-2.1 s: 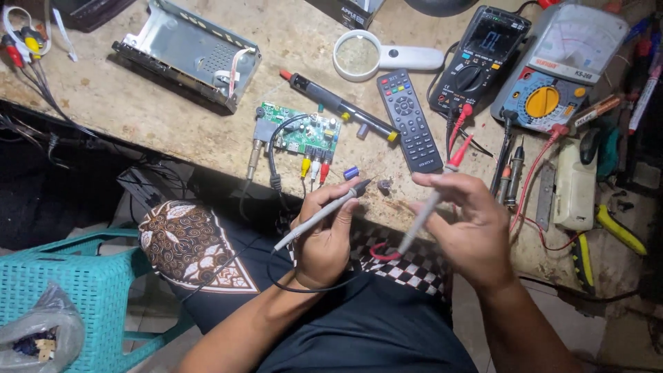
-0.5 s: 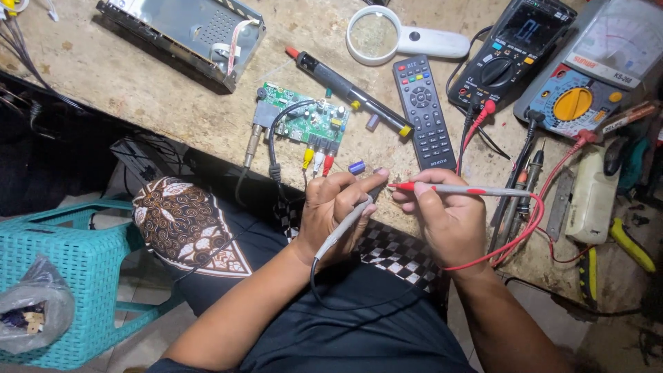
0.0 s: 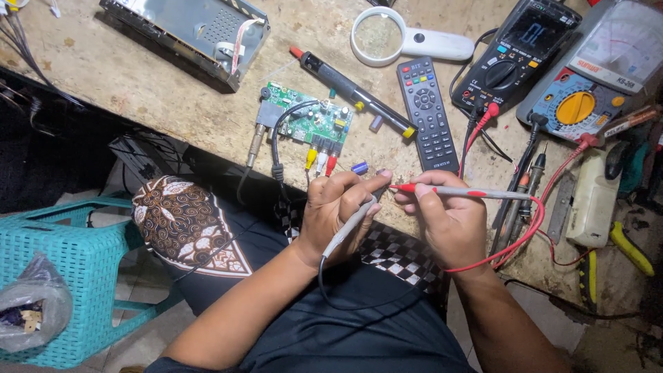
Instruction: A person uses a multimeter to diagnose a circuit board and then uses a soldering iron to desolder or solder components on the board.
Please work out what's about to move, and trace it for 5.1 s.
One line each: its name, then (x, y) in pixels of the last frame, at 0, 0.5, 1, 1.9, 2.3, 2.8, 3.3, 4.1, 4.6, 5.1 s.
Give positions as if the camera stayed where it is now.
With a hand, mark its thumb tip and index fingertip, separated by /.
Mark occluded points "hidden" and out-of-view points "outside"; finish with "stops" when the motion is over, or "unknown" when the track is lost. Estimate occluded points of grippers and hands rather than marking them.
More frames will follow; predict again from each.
red-tipped multimeter probe: (461, 192) (462, 191) (533, 177) (467, 197) (466, 201) (463, 202) (482, 205) (592, 73) stops
right hand: (417, 188)/(410, 185) (418, 185)/(412, 184) (518, 146)/(512, 124) (425, 185)/(418, 180) (426, 188)/(421, 180) (426, 189)/(424, 178) (444, 189)/(439, 177) (542, 65)/(577, 48) stops

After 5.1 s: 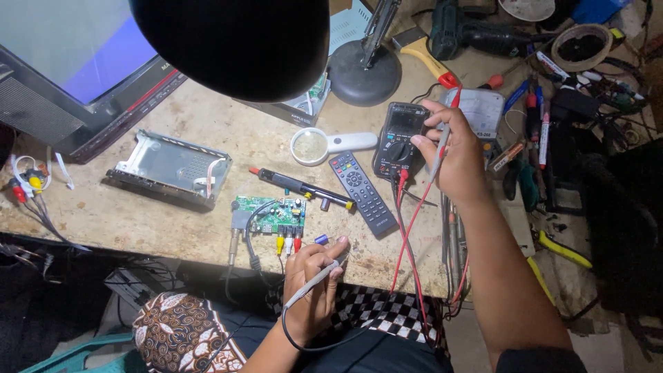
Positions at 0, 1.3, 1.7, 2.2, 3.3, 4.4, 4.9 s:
red-tipped multimeter probe: (444, 139) (404, 239) (399, 238) stops
left hand: (337, 267)/(335, 263) (337, 264)/(330, 262) (336, 263)/(329, 261) (335, 263)/(328, 261) (337, 267)/(344, 243) stops
right hand: (414, 140)/(427, 128) (368, 240)/(365, 239) (368, 241)/(366, 239) (363, 240)/(361, 238) (365, 243)/(367, 256) (367, 243)/(364, 245) (368, 242)/(365, 246)

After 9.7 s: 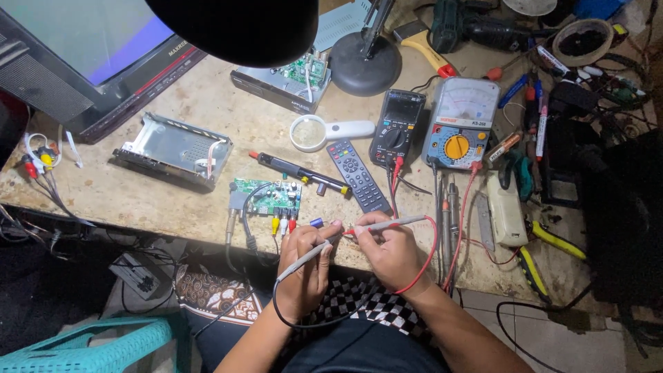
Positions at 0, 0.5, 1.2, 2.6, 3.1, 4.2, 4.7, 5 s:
red-tipped multimeter probe: (385, 225) (385, 225) (386, 225) (386, 225) (359, 250) (380, 255) (381, 225) (381, 225)
black-tipped multimeter probe: (305, 258) (305, 258) (304, 258) (304, 258) (275, 266) (294, 263) (295, 258) (296, 256)
left hand: (328, 248)/(333, 227) (329, 248)/(333, 229) (328, 247)/(333, 228) (327, 247)/(332, 231) (299, 242)/(292, 244) (322, 251)/(311, 248) (319, 246)/(310, 244) (319, 245)/(311, 244)
right hand: (359, 227)/(357, 230) (359, 227)/(357, 232) (359, 228)/(356, 230) (358, 228)/(356, 231) (333, 239)/(336, 226) (358, 239)/(365, 218) (351, 229)/(349, 231) (349, 229)/(348, 232)

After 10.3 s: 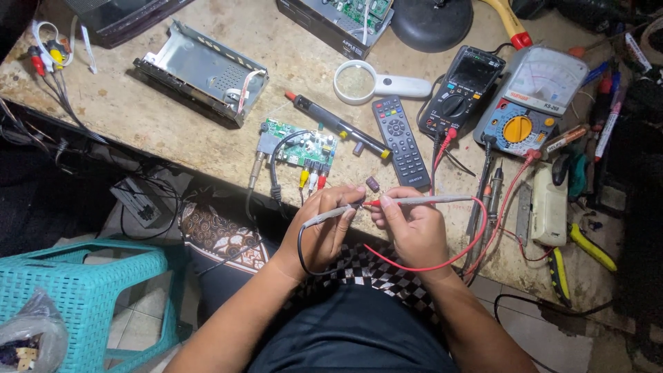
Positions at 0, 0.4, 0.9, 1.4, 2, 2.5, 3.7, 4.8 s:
left hand: (357, 208)/(351, 205) (356, 209)/(351, 205) (356, 209)/(349, 208) (356, 209)/(348, 207) (356, 209)/(350, 205) (356, 208)/(352, 203) (357, 210)/(359, 198) (362, 211)/(365, 199)

